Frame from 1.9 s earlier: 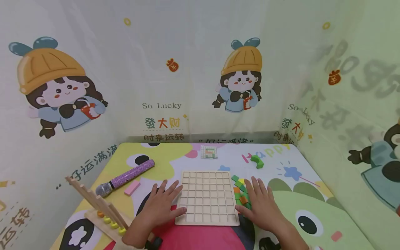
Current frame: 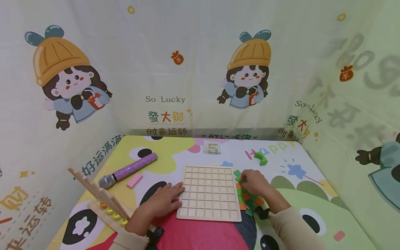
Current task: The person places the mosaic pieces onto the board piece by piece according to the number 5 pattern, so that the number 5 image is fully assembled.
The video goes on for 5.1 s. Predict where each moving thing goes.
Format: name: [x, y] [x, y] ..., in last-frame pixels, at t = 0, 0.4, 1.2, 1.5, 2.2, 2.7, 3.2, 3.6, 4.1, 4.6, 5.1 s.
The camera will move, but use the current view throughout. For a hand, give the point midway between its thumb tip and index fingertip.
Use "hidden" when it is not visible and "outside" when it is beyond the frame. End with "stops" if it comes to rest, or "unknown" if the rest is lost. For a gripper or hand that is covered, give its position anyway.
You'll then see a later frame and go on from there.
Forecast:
dark green cut-corner tile: [239, 180] [235, 176] [210, 175] [204, 174] stops
orange square tile: [246, 197] [246, 197] [246, 197] [246, 197] [246, 197] [246, 197] [246, 197] [246, 196] [246, 196] [246, 196] [240, 187]
right hand: [243, 185] [237, 178] [211, 174] [205, 173] [201, 176] [208, 173] [227, 177] [240, 195] [245, 201] [246, 199] [242, 190]

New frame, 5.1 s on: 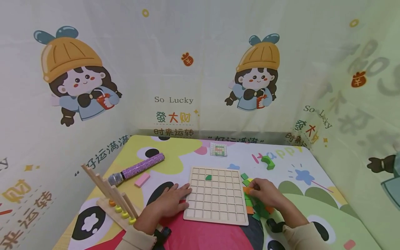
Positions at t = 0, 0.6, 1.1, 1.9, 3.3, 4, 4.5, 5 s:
orange square tile: [248, 190] [231, 186] [214, 183] [207, 183] stops
orange square tile: [246, 190] [246, 190] [246, 190] [246, 190] [246, 190] [246, 190] [247, 190] [234, 186]
right hand: [250, 193] [232, 187] [215, 184] [208, 184] [246, 196] [247, 194] [248, 192] [235, 188]

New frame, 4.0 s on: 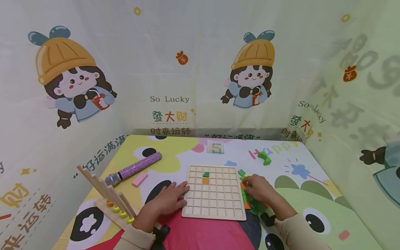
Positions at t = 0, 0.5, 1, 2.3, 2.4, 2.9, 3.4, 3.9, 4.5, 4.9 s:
orange square tile: [242, 186] [243, 186] [232, 183] [205, 187] stops
orange square tile: [267, 203] [267, 203] [267, 203] [267, 203] [267, 203] [267, 203] hidden hidden [276, 196] [255, 188]
right hand: [244, 190] [245, 188] [233, 184] [205, 188] [206, 189] [218, 191] [257, 200] [266, 204] [270, 201] [258, 194]

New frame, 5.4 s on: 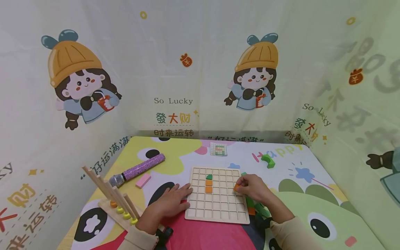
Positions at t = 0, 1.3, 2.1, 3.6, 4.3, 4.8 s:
orange square tile: [237, 187] [216, 189] stops
orange square tile: [251, 211] [251, 211] [251, 211] [250, 199] [228, 191] [223, 190]
right hand: [237, 190] [215, 192] [243, 202] [250, 202] [229, 193] [224, 192]

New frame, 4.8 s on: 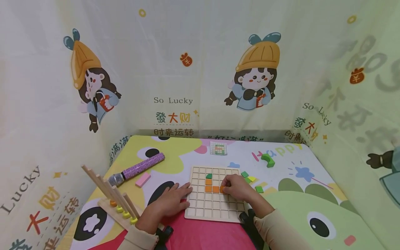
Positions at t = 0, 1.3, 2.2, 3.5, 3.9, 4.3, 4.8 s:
light green square tile: [248, 180] hidden [247, 180] [231, 177] [220, 177] [216, 176] [216, 176]
right hand: [223, 192] [227, 189] [249, 184] [233, 178] [222, 178] [218, 176] [217, 176]

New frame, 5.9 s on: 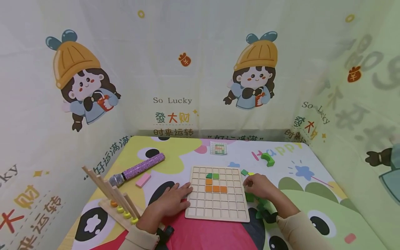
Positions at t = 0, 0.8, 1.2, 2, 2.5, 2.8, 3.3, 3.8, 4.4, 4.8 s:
light green square tile: hidden [253, 186] [242, 180] [222, 174] stops
right hand: [245, 191] [250, 192] [243, 182] [224, 175] [224, 176] [224, 177] [229, 172] [245, 182] [261, 192] [264, 194]

